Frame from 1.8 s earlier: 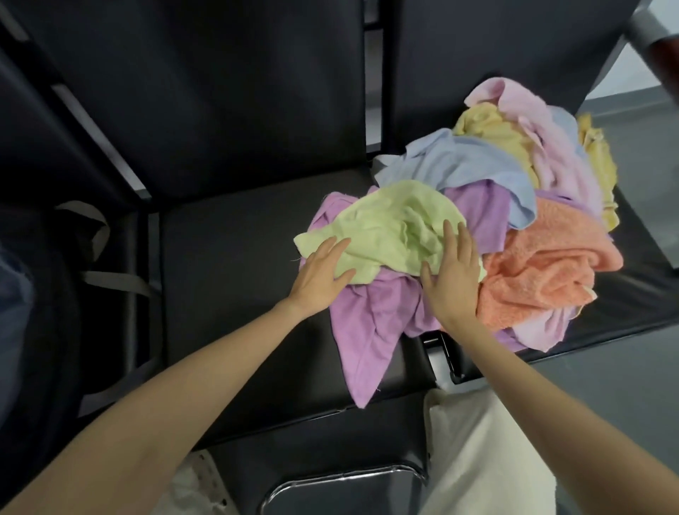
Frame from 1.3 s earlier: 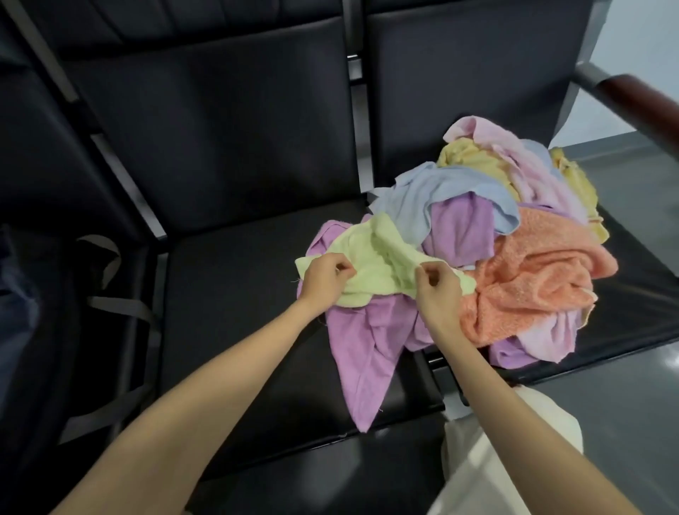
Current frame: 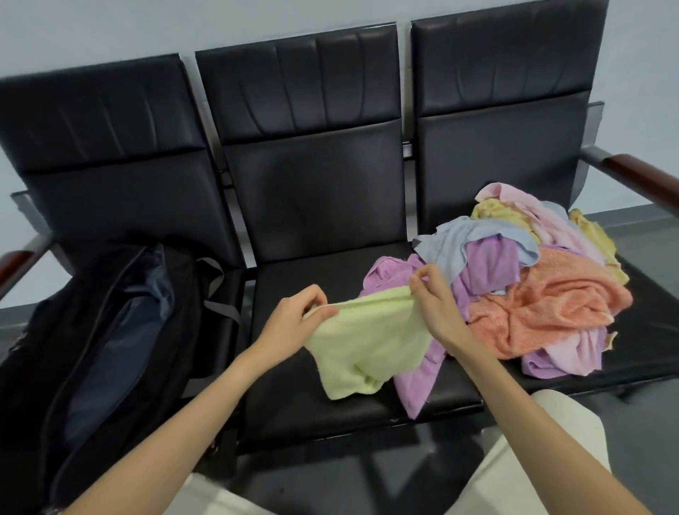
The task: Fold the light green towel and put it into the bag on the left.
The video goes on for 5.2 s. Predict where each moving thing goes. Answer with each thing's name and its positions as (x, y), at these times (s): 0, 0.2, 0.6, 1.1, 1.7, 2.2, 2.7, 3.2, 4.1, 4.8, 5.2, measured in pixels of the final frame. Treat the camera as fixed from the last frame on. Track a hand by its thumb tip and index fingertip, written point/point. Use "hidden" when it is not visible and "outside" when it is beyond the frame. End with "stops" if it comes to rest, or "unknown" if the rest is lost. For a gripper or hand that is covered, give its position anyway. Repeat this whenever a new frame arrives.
light green towel: (368, 340) (377, 349) (358, 327) (319, 311) (327, 346) (326, 356) (320, 350) (307, 364) (303, 369) (310, 378) (312, 357)
left hand: (336, 307)/(323, 316) (334, 346)/(315, 360) (289, 276)/(299, 287) (260, 218)/(266, 228) (265, 262)/(273, 257) (259, 295)/(267, 292) (251, 296)/(257, 294) (245, 316)/(250, 312) (230, 331)/(236, 329) (242, 372)/(242, 370) (199, 341)/(200, 345)
right hand: (411, 275)/(410, 284) (404, 266)/(402, 274) (403, 279)/(402, 266) (391, 289)/(389, 287) (415, 332)/(420, 338) (408, 332)/(404, 329) (397, 314)/(390, 312) (363, 362)/(353, 357) (361, 365)/(366, 373) (352, 376)/(351, 385) (399, 315)/(402, 319)

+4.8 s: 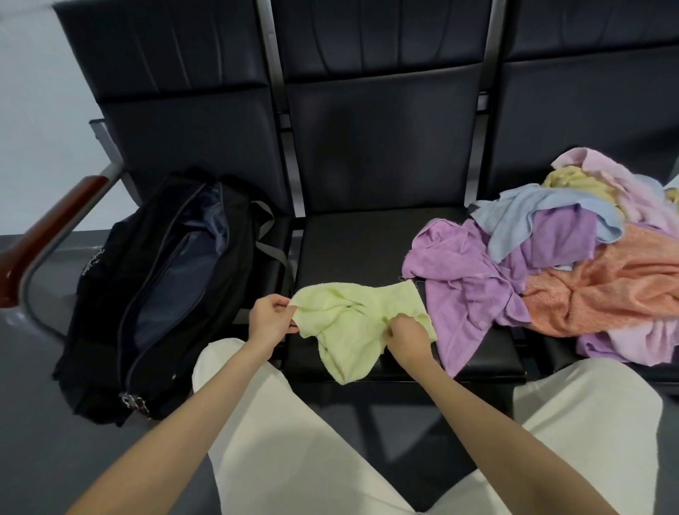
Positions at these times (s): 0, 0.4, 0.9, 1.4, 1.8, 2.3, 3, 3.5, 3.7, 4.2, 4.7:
light green towel: (353, 324) (360, 304) (381, 245) (377, 252) (391, 169) (380, 282) (376, 287) (376, 285) (371, 280) (357, 284) (337, 297)
left hand: (293, 308)/(292, 306) (258, 272)/(258, 276) (222, 141)/(232, 141) (261, 146)/(277, 148) (264, 119)/(285, 117) (283, 320)/(299, 324) (425, 344)/(419, 325) (435, 308)/(429, 308) (427, 309)/(419, 312) (391, 330)/(375, 322) (308, 339)/(296, 339)
right hand: (394, 328)/(393, 337) (456, 274)/(458, 278) (508, 183)/(517, 181) (489, 181)/(484, 179) (516, 132)/(511, 125) (460, 321)/(454, 315) (454, 329)/(452, 312) (459, 285)/(456, 295) (444, 253)/(445, 263) (416, 231)/(421, 231) (326, 233)/(330, 234)

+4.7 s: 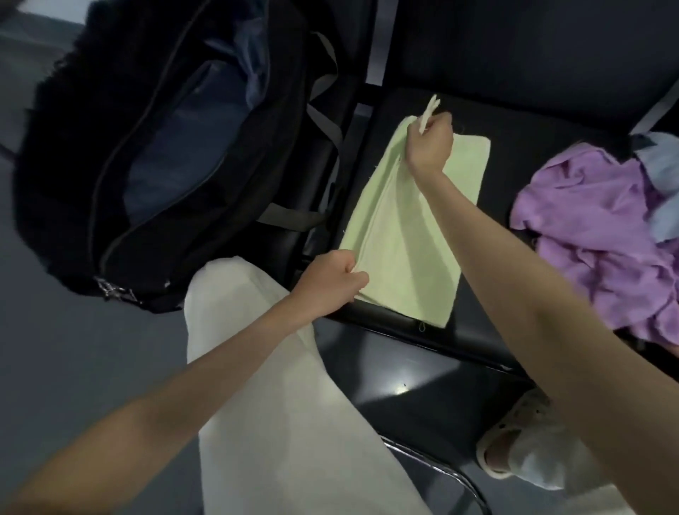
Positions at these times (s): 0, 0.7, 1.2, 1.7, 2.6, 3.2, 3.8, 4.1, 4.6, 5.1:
light green towel: (412, 228) (437, 257) (514, 367) (530, 330) (526, 337) (504, 310) (456, 306) (204, 251) (42, 148) (65, 195)
left hand: (359, 278)/(344, 277) (352, 280)/(332, 284) (390, 325)/(378, 317) (405, 239)/(397, 243) (393, 293)/(397, 283) (403, 237)/(386, 199) (382, 252)/(368, 245) (244, 155)/(223, 134) (107, 138)/(93, 132) (89, 185)/(86, 185)
right hand: (419, 121)/(424, 125) (433, 289)/(468, 288) (496, 332)/(511, 327) (492, 259)/(495, 262) (489, 304)/(495, 299) (485, 254)/(504, 230) (454, 257)/(466, 255) (342, 171)/(358, 165) (179, 146)/(194, 136) (163, 204)/(185, 181)

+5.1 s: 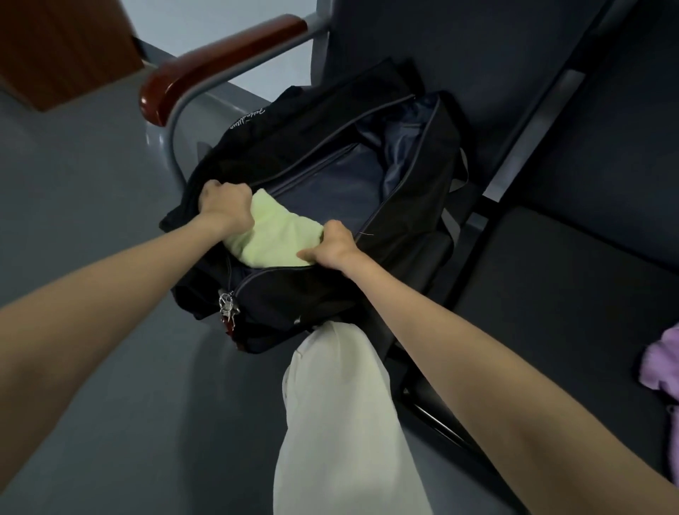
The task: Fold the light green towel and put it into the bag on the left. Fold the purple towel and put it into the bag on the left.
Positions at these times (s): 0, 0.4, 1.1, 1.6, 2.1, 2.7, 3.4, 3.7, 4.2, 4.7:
light green towel: (276, 234) (293, 239) (322, 244) stops
purple towel: (664, 372) (664, 372) (664, 372) (664, 372) outside (673, 440) outside outside (673, 445) (665, 436)
left hand: (241, 216)/(240, 215) (292, 217)/(284, 195) outside outside outside (673, 456)/(674, 431) outside outside (559, 438)/(598, 445) (637, 396)/(625, 368)
right hand: (298, 251)/(320, 236) (356, 253)/(369, 219) outside outside outside outside outside outside outside/(663, 507) outside

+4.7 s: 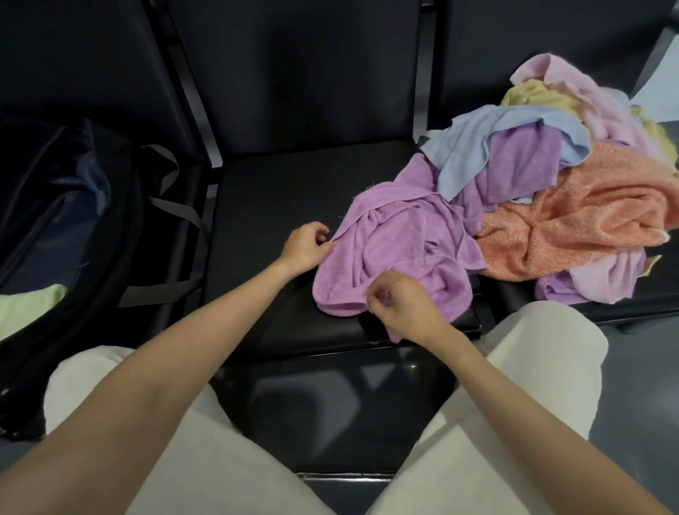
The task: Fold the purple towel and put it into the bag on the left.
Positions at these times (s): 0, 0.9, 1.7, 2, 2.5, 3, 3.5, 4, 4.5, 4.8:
purple towel: (395, 250) (362, 271) (379, 293) (384, 293) (381, 292) (392, 283) (384, 280) (379, 276) stops
left hand: (334, 243)/(327, 230) (248, 292)/(239, 302) (433, 255)/(424, 245) (426, 228)/(424, 231) (440, 235)/(435, 223) (443, 242)/(447, 242) (384, 237)/(390, 235) (309, 292)/(308, 288) (305, 291)/(299, 296) (283, 266)/(282, 273)
right hand: (373, 298)/(370, 302) (405, 276)/(397, 279) (444, 285)/(438, 296) (443, 284)/(447, 299) (449, 277)/(453, 277) (473, 258)/(491, 240) (466, 259)/(465, 251) (461, 264)/(458, 260) (456, 271)/(455, 267) (467, 268)/(465, 263)

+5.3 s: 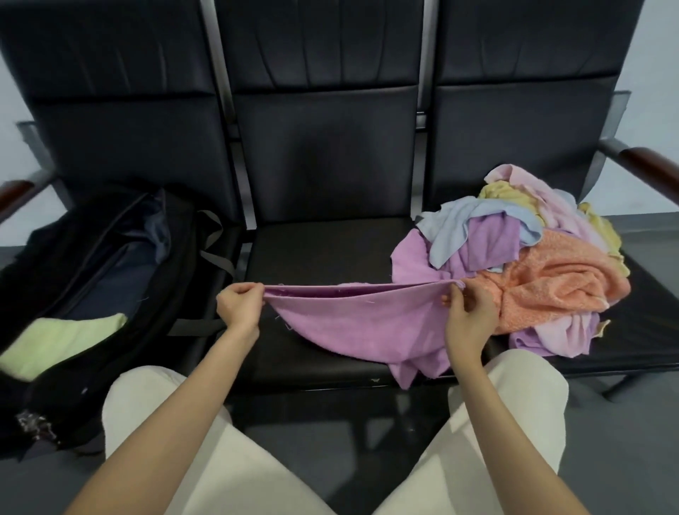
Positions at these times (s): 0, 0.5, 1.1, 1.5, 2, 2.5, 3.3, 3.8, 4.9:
purple towel: (373, 322) (345, 295) (329, 210) (315, 248) (314, 302) (315, 303) (310, 299) (305, 301) (285, 307)
left hand: (260, 289)/(261, 285) (193, 181)/(201, 170) (192, 132)/(205, 129) (210, 264)/(226, 258) (228, 369)/(237, 370) (379, 350)/(377, 334) (367, 333)/(361, 332) (349, 335)/(340, 330) (252, 349)/(233, 356)
right hand: (458, 284)/(452, 283) (500, 219)/(495, 213) (449, 140)/(442, 140) (413, 256)/(410, 256) (398, 327)/(397, 324) (397, 334)/(396, 325) (386, 257)/(396, 256) (367, 222)/(365, 236) (316, 318)/(329, 315)

